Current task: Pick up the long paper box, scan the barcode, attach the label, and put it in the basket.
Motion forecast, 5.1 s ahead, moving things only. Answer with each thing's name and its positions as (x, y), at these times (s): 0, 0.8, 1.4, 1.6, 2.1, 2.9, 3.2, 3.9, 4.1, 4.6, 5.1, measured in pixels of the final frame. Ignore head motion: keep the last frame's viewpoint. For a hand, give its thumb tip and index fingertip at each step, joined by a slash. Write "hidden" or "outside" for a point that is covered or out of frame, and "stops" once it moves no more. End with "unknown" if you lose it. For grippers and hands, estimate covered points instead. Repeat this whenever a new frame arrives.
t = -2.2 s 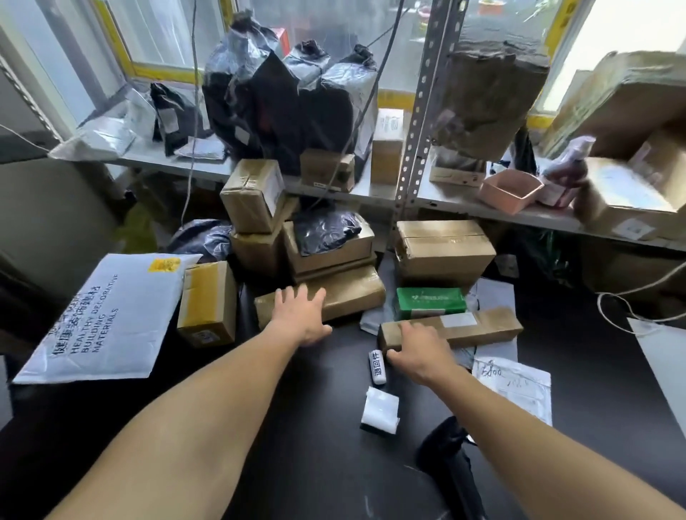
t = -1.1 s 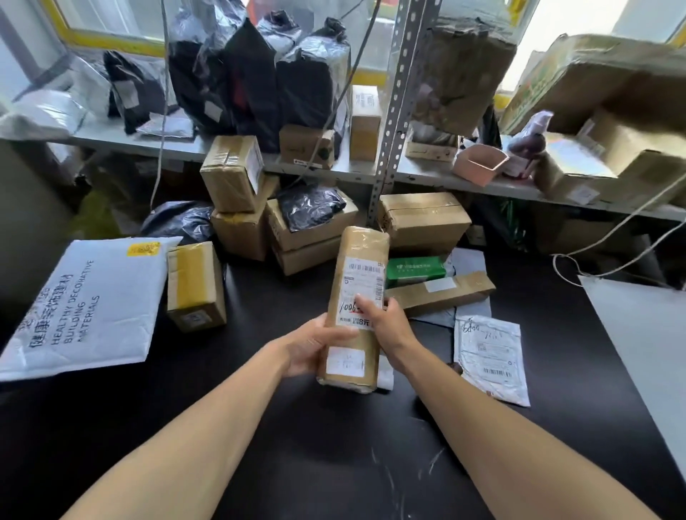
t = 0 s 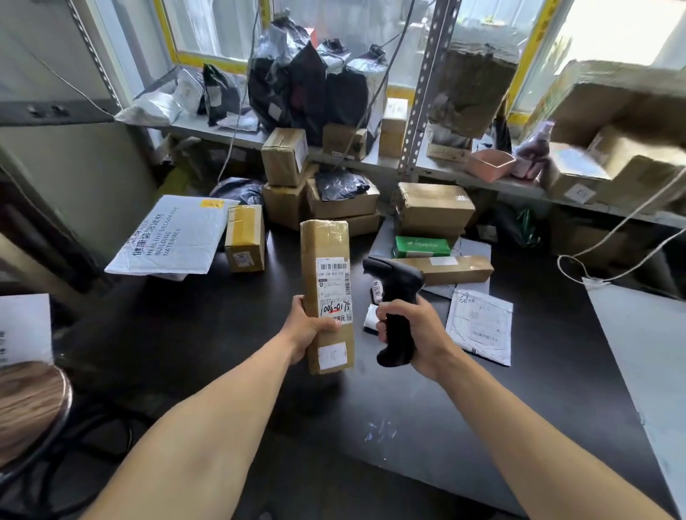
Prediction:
wide long cardboard box: (327, 296) (324, 292) (325, 321) stops
black barcode scanner: (394, 306) (391, 317) (416, 328) (406, 328) (390, 298) stops
white label backing strip: (372, 318) (372, 318) (372, 318) (372, 318) (367, 314) (348, 274) (336, 287) (345, 262) (345, 262) (311, 247) (297, 239)
left hand: (341, 328)/(318, 304) (338, 325)/(313, 298) (329, 322)/(330, 326) (323, 320)/(300, 310) (327, 318)/(326, 281) (338, 281)/(334, 281) (335, 284)/(332, 271) (345, 250)/(349, 249) (344, 254)/(344, 244) (291, 211)/(284, 194) (258, 215)/(255, 195)
right hand: (376, 311)/(382, 301) (368, 312)/(375, 309) (414, 359)/(425, 346) (412, 362)/(425, 350) (372, 312)/(371, 303) (341, 274)/(346, 285) (342, 285)/(346, 289) (353, 253)/(352, 243) (352, 255)/(354, 236) (331, 267)/(335, 266) (340, 253)/(339, 257)

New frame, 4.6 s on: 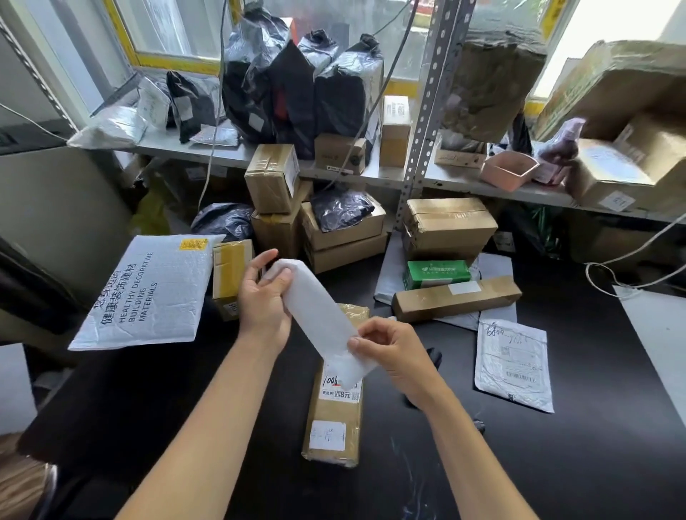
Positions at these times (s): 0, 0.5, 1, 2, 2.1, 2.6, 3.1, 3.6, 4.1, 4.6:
white label backing strip: (319, 318) (303, 308) (337, 307) (336, 289) (339, 286) (349, 305) (545, 383) (570, 386) stops
white return label: hidden (357, 341) (346, 315) hidden hidden hidden (336, 313) (346, 334) (332, 353) (327, 434)
left hand: (290, 271)/(280, 252) (250, 276)/(244, 250) (322, 286)/(324, 277) (342, 317)/(348, 291) (338, 310)/(344, 292) (333, 311)/(331, 305) (333, 310)/(323, 306) (354, 332)/(350, 318) (332, 355)/(332, 342) (320, 427)/(318, 427)
right hand: (347, 344)/(352, 342) (357, 324)/(356, 328) (358, 298)/(355, 307) (344, 298)/(335, 304) (344, 297)/(333, 307) (357, 303)/(353, 311) (528, 385)/(520, 380) (346, 312)/(350, 307) (341, 348)/(345, 343) (336, 431)/(343, 426)

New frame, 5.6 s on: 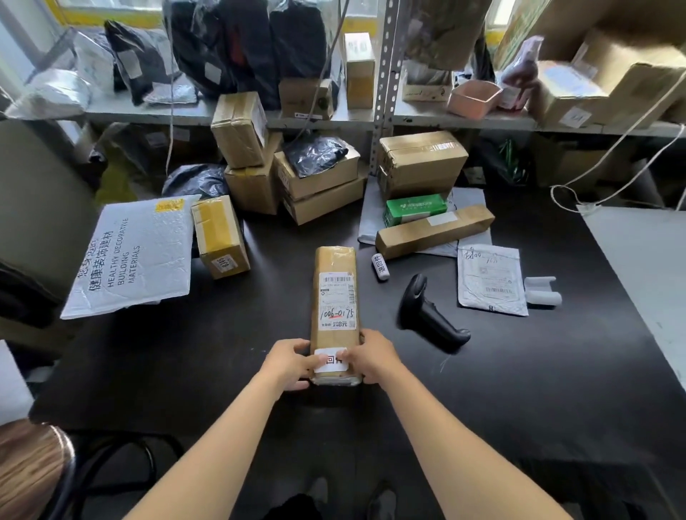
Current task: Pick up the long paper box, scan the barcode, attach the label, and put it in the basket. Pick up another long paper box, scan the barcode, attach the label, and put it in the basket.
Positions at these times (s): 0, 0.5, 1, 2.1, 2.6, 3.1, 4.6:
wide long cardboard box: (336, 312) (393, 261) outside (630, 518) (560, 472) (549, 466) hidden
white return label: (332, 360) (386, 328) outside outside (523, 472) (520, 471) hidden
left hand: (325, 359)/(319, 350) (381, 333)/(372, 307) outside (597, 499)/(605, 487) (524, 464)/(527, 452) (531, 458)/(514, 453) (522, 397)/(521, 319)
right hand: (338, 351)/(348, 337) (391, 325)/(403, 295) outside outside (532, 477)/(540, 479) (520, 476)/(539, 480) (648, 405)/(681, 344)

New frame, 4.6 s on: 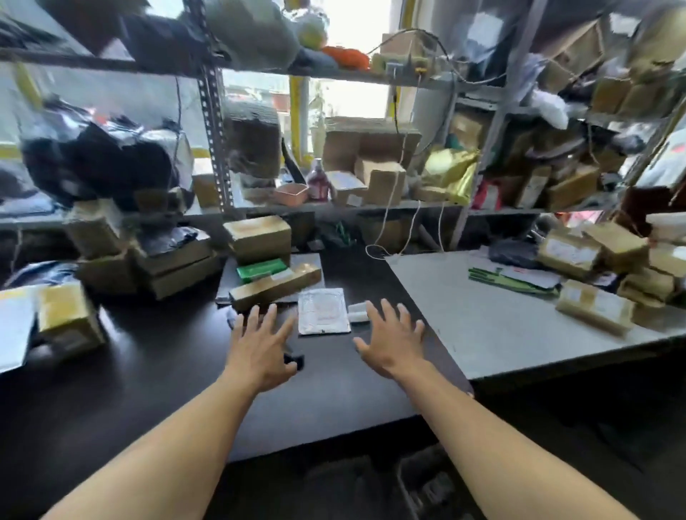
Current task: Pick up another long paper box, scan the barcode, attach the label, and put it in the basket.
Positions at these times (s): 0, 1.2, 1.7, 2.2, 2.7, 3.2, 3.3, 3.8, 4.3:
black barcode scanner: (293, 360) (293, 360) (293, 360) (261, 348) (257, 337) (234, 324) (235, 327) (241, 335) (231, 331)
narrow long cardboard box: (275, 286) (281, 278) (273, 268) (229, 280) (188, 319) (198, 362) (198, 365) (206, 356) (191, 326)
left hand: (299, 359)/(293, 309) (265, 297)/(253, 278) (258, 289)/(245, 279) (225, 301)/(219, 293) (195, 323)/(190, 320) (189, 382)/(175, 353) (190, 385)/(175, 364) (182, 373)/(183, 344) (164, 347)/(170, 331)
right hand: (355, 336)/(369, 299) (288, 302)/(295, 283) (280, 308)/(290, 288) (251, 349)/(261, 340) (245, 345)/(254, 336) (223, 335)/(229, 327) (228, 339)/(231, 329) (232, 345)/(235, 344) (221, 340)/(223, 337)

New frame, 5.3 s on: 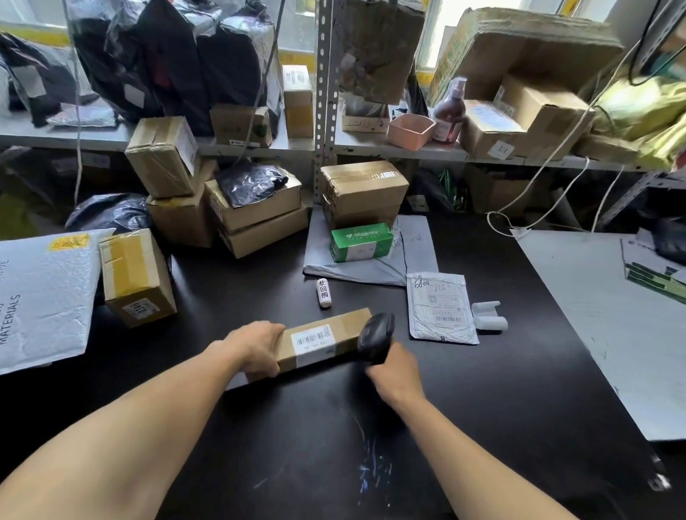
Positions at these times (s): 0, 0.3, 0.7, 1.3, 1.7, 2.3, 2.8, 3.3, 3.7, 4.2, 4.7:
black barcode scanner: (378, 343) (380, 347) (404, 344) (405, 317) (378, 289) stops
roll of return labels: (324, 293) (324, 293) (324, 293) (340, 273) (323, 293) (307, 291) (275, 300) (293, 298) (304, 321) (317, 329) (334, 351)
white return label: hidden hidden hidden hidden hidden hidden (299, 279) (289, 269) (292, 287) (298, 290) (278, 288)
left hand: (275, 371)/(278, 347) (273, 359)/(276, 333) (323, 302)/(300, 289) (342, 286)/(334, 277) (330, 310)/(332, 291) (299, 293)/(310, 273) (270, 276)/(277, 290) (288, 270)/(288, 267) (299, 280)/(298, 278) (286, 281)/(295, 288) (259, 288)/(268, 291)
right hand: (370, 367)/(371, 352) (385, 374)/(383, 357) (418, 380)/(416, 357) (418, 355)/(419, 332) (331, 297)/(334, 292) (332, 291)/(314, 284) (299, 269)/(302, 278) (290, 272)/(288, 273) (300, 281)/(294, 287) (316, 293)/(310, 300) (373, 303)/(391, 324)

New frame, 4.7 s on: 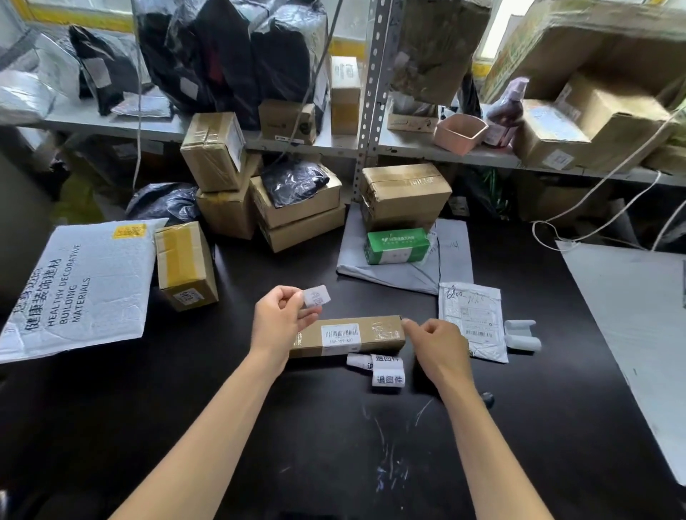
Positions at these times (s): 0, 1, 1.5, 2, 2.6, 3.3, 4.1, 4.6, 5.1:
narrow long cardboard box: (334, 336) (334, 336) (336, 327) (341, 340) (296, 326) (296, 326) (296, 326) (298, 327) (298, 336)
white return label: (315, 296) (270, 332) (291, 302) (312, 342) (282, 352) (290, 382) (286, 382) (290, 384) (285, 396)
left hand: (298, 294)/(306, 297) (257, 341)/(261, 318) (282, 342)/(280, 343) (284, 357)/(293, 357) (272, 337)/(276, 346) (278, 378)/(275, 383) (274, 376)/(269, 384) (279, 382)/(275, 386) (285, 409)/(291, 368)
right hand: (405, 320)/(421, 344) (275, 328)/(277, 337) (295, 306)/(296, 312) (311, 341)/(318, 347) (285, 350)/(289, 357) (294, 377)/(308, 385) (289, 373)/(315, 384) (299, 381)/(295, 381) (284, 412)/(290, 394)

